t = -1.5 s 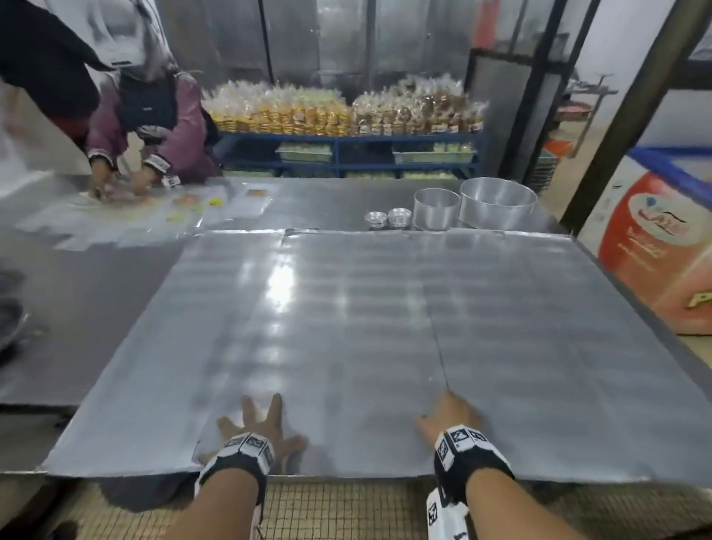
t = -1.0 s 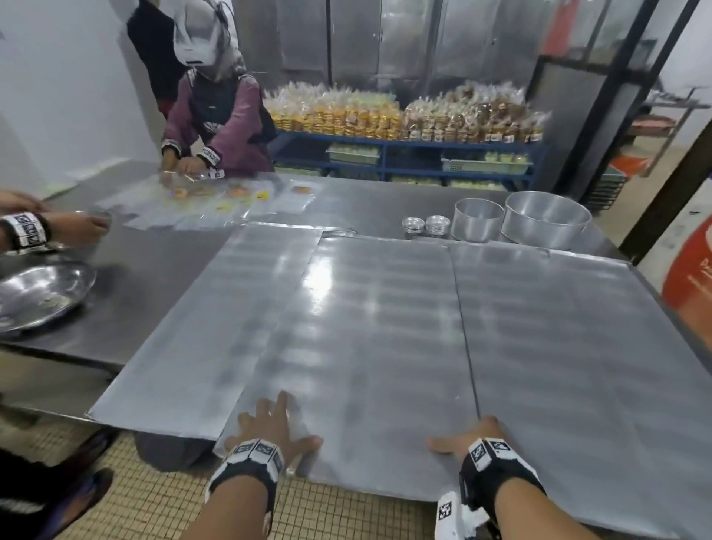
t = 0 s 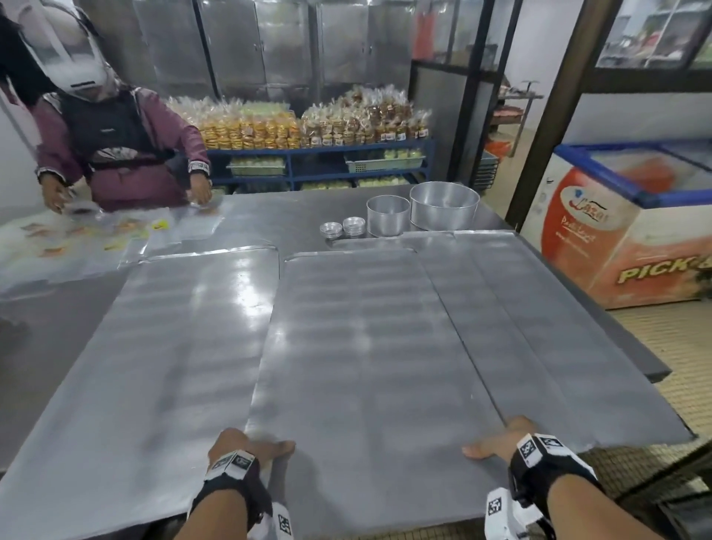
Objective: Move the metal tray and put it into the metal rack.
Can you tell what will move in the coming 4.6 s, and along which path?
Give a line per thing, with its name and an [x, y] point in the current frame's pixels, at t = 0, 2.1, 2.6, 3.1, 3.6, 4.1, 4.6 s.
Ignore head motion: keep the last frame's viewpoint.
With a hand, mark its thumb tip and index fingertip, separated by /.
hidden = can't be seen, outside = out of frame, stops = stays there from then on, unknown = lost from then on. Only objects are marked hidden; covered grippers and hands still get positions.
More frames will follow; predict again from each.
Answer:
flat metal baking tray: [367, 373] [435, 386] [437, 432] [449, 502] [427, 509] [432, 497] outside
left hand: [299, 442]/[258, 455] [334, 438]/[307, 421] unknown
right hand: [466, 457]/[509, 437] [536, 454]/[573, 450] [579, 527]/[604, 535] outside outside outside unknown

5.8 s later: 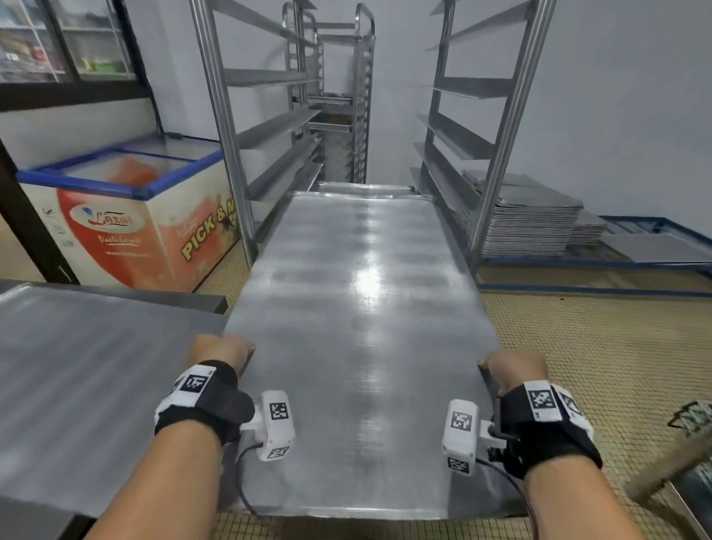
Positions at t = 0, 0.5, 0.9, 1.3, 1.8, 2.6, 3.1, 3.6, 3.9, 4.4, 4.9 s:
flat metal baking tray: [365, 306] [362, 253] [362, 238] [361, 224] [359, 224] [357, 205] [359, 190] [368, 184] [370, 186] [367, 187] [355, 194]
flat metal baking tray: [89, 384] [89, 384] [89, 384] [89, 384] [89, 384] [89, 384] [89, 384] [89, 384] [89, 384] [89, 384] [72, 383]
left hand: [256, 354]/[238, 357] [273, 278]/[257, 283] unknown
right hand: [487, 360]/[495, 364] [460, 286]/[467, 291] unknown

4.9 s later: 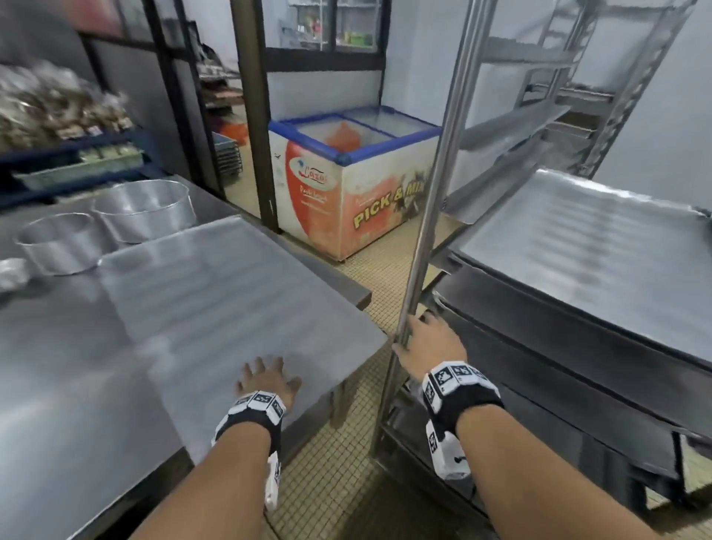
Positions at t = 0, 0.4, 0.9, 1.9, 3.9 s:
flat metal baking tray: [234, 312] [240, 331] [259, 355] outside outside
left hand: [298, 377]/[278, 355] [279, 439]/[225, 404] [299, 500]/[178, 482] outside unknown
right hand: [396, 341]/[407, 319] [362, 369]/[369, 354] [338, 391]/[378, 345] outside/[315, 446] outside

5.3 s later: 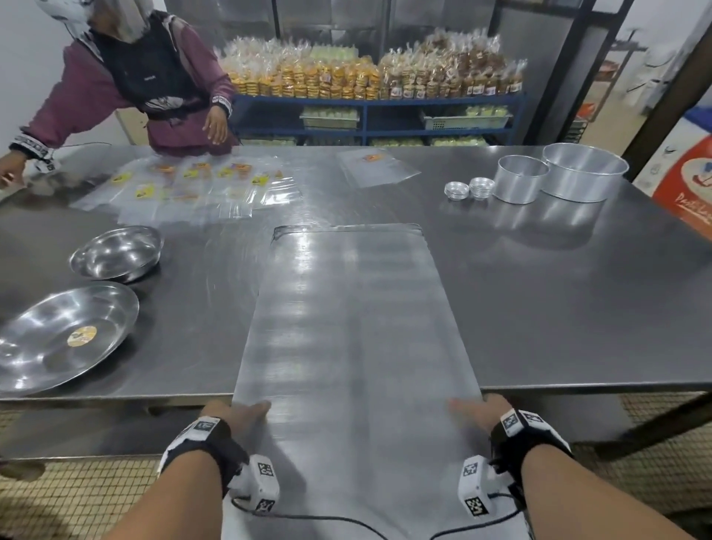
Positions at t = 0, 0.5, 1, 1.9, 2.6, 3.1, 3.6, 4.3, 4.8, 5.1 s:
flat metal baking tray: [358, 362] [368, 373] [462, 385] outside outside outside outside hidden hidden hidden
left hand: [272, 407]/[249, 423] [275, 403]/[248, 388] [361, 378]/[337, 385] [556, 364]/[535, 352] outside outside outside outside outside outside
right hand: [437, 416]/[467, 424] [462, 439]/[481, 449] [587, 446]/[599, 469] outside unknown

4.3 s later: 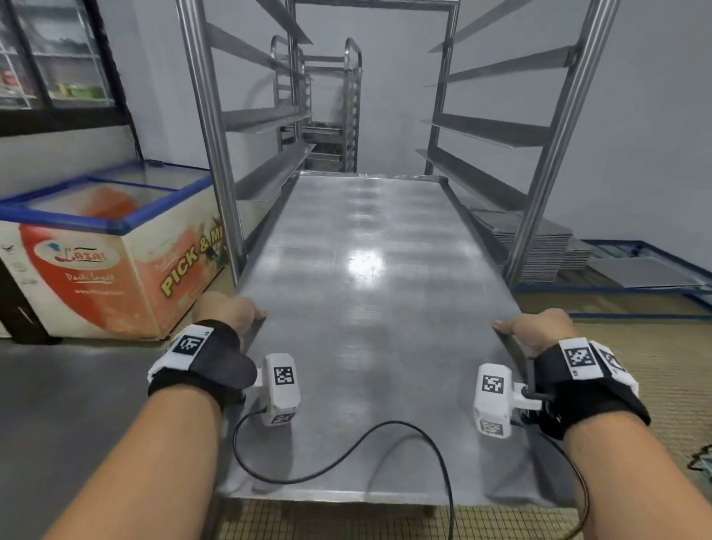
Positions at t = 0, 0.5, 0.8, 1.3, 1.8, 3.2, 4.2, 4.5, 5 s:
flat metal baking tray: [373, 295] [376, 259] [374, 256] [366, 259] [372, 263] [370, 216] [371, 208] stops
tall metal tray rack: [376, 184] [376, 184] [376, 184] [376, 184] [376, 184] [376, 184] [376, 184] [381, 153] [361, 124]
left hand: [267, 313]/[234, 315] [276, 285]/[265, 275] [285, 253]/[255, 252] [382, 292]/[348, 287] [328, 367]/[351, 326] [336, 283]/[352, 251] [305, 210]/[270, 161] [238, 159]/[210, 157] [229, 149]/[217, 155]
right hand: [491, 323]/[522, 326] [491, 278]/[505, 276] [481, 267]/[493, 268] [427, 255]/[441, 254] [444, 373]/[427, 336] [425, 271]/[413, 257] [472, 207]/[486, 201] [524, 179]/[555, 175] [526, 168]/[532, 178]

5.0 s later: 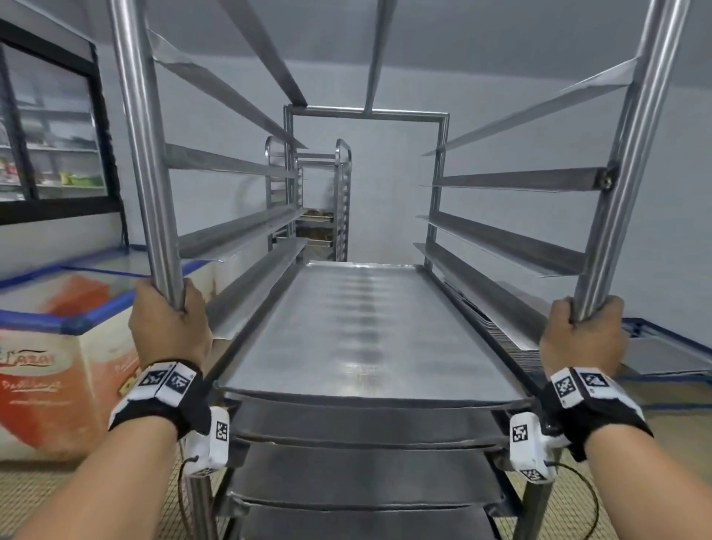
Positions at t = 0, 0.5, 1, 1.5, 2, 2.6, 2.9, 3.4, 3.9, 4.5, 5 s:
tall metal tray rack: [369, 301] [376, 286] [382, 272] [387, 264] [391, 259] [402, 254] [403, 251] [405, 246] [405, 243] [409, 238] [408, 234]
left hand: [184, 282]/[169, 287] [227, 258]/[215, 262] [261, 242]/[252, 245] [281, 230]/[273, 233] [302, 226]/[293, 229] [327, 225]/[318, 228] [336, 223]/[326, 226] [343, 221]/[335, 224] [349, 221]/[342, 223] [365, 217]/[361, 219] [367, 215]/[364, 217]
right hand: [575, 301]/[585, 312] [530, 283]/[541, 290] [500, 264]/[510, 270] [474, 252]/[486, 257] [475, 246]/[485, 249] [486, 240]/[494, 242] [483, 238]/[491, 238] [478, 233]/[485, 234] [473, 229]/[480, 230] [475, 225]/[480, 225] [468, 221]/[472, 222]

